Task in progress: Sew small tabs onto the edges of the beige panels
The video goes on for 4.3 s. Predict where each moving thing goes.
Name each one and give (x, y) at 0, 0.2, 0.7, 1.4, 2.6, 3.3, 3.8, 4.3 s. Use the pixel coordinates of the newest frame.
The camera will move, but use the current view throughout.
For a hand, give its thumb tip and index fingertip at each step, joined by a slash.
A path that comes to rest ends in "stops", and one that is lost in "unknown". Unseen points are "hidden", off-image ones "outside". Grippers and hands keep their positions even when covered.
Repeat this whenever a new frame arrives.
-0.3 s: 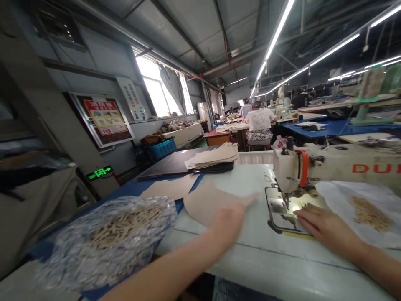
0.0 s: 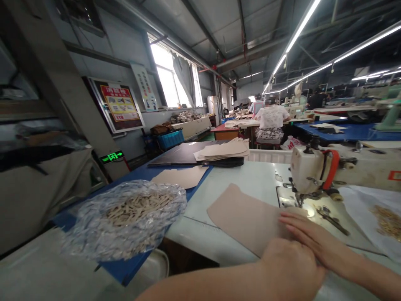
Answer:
beige panel: (254, 222) (259, 231) (257, 206) stops
small beige tab: hidden hidden hidden (157, 185) (284, 198) (290, 204) stops
small gold metal ring: hidden hidden hidden hidden hidden (326, 210) (297, 204) (295, 202)
left hand: (325, 278)/(310, 270) (260, 247)/(260, 249) (147, 209)/(149, 210) (163, 190)/(161, 191) (285, 201)/(283, 199) (290, 207)/(289, 208) stops
right hand: (292, 231)/(279, 221) (284, 250)/(271, 225) (287, 249)/(272, 225) (286, 246)/(271, 225) (363, 185)/(360, 183) (329, 214)/(328, 213) (300, 210)/(298, 207) (297, 203)/(293, 206)

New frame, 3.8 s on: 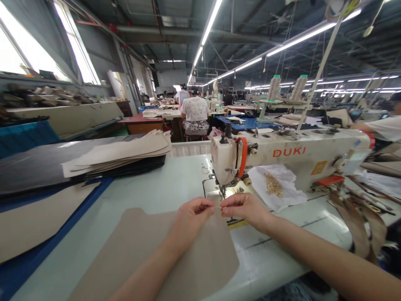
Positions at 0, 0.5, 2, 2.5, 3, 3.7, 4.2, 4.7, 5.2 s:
right hand: (223, 213)/(222, 207) (220, 205)/(217, 207) (217, 210)/(216, 206) (218, 212)/(213, 208) (212, 222)/(218, 209) (223, 210)/(223, 215) (225, 211)/(226, 216) (222, 209)/(221, 211) (221, 212)/(222, 216)

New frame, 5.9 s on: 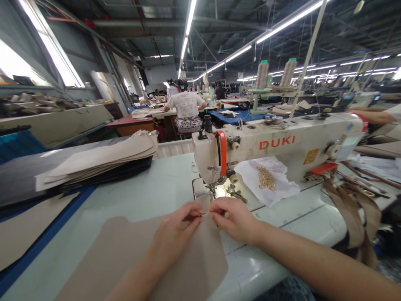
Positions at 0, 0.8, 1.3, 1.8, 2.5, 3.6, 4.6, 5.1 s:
small beige tab: (205, 214) (206, 215) (210, 211) (212, 210) (215, 209) (214, 214) (213, 212) (214, 209)
left hand: (201, 218)/(203, 212) (204, 219)/(206, 222) (201, 226)/(206, 209) (209, 216)/(211, 221) (209, 214)/(212, 220) (209, 214)/(212, 218) (210, 214)/(212, 220) (212, 211)/(214, 216)
right hand: (212, 215)/(212, 220) (213, 218)/(211, 222) (216, 213)/(217, 218) (213, 214)/(217, 217) (221, 212)/(218, 216) (226, 251)/(225, 249) (218, 240)/(220, 241) (218, 238)/(221, 240)

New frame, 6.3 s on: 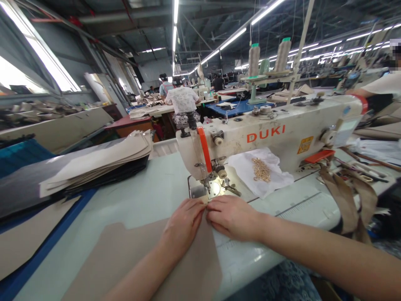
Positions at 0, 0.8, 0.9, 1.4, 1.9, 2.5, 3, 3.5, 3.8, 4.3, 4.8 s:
beige panel: (145, 261) (157, 243) (157, 241) (158, 236) (158, 240) (154, 244) (157, 240) (158, 239) (158, 240) (130, 296) (99, 275)
small beige tab: (206, 205) (209, 192) (208, 191) (208, 190) (208, 190) (208, 192) (208, 191) (208, 191) (209, 191) (195, 214) (179, 224)
left hand: (202, 210)/(209, 209) (206, 197)/(212, 196) (206, 195)/(211, 195) (205, 193)/(210, 192) (205, 194)/(210, 192) (207, 196)/(210, 194) (207, 194)/(210, 193) (206, 193)/(209, 191) (207, 192)/(209, 191) (190, 227)/(196, 215) outside/(63, 283)
right hand: (210, 222)/(213, 222) (214, 206)/(214, 205) (214, 205)/(214, 204) (213, 202)/(213, 202) (214, 203)/(213, 201) (214, 208)/(215, 208) (213, 206)/(214, 206) (213, 205)/(215, 205) (213, 204)/(214, 205) (215, 205)/(216, 208) (215, 208)/(218, 213)

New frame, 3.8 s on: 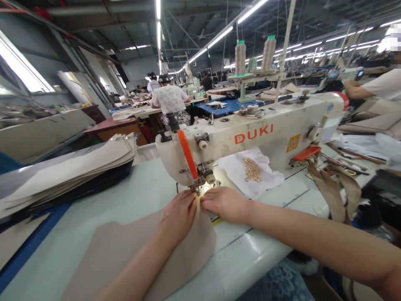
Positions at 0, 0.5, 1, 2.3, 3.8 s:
beige panel: (141, 258) outside outside (63, 169) (63, 169)
beige panel: (13, 244) (13, 244) (13, 244) outside (95, 288)
small beige tab: (198, 196) (183, 224) (165, 237) hidden hidden
left hand: (196, 198)/(199, 196) (178, 239)/(184, 224) outside outside unknown
right hand: (203, 210)/(204, 210) (205, 211)/(206, 214) (204, 215)/(208, 219) (208, 209)/(205, 215) (176, 279)/(158, 255)

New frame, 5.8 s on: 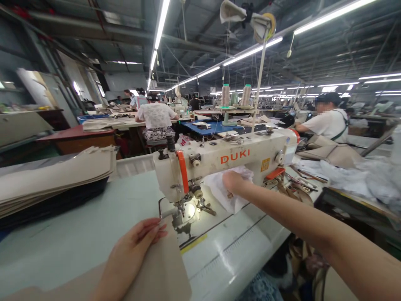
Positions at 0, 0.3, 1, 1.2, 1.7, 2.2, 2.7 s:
small beige tab: (164, 222) (165, 223) (166, 234) (169, 237) (162, 231) (167, 232) (165, 237)
small gold metal ring: hidden hidden (199, 215) (178, 228) (165, 229) (170, 228) (167, 235)
left hand: (161, 225)/(161, 223) (162, 226)/(163, 223) (166, 236)/(166, 238) (167, 240)/(168, 242) (159, 235)/(161, 237) (163, 240)/(166, 242) (168, 242)/(164, 238)

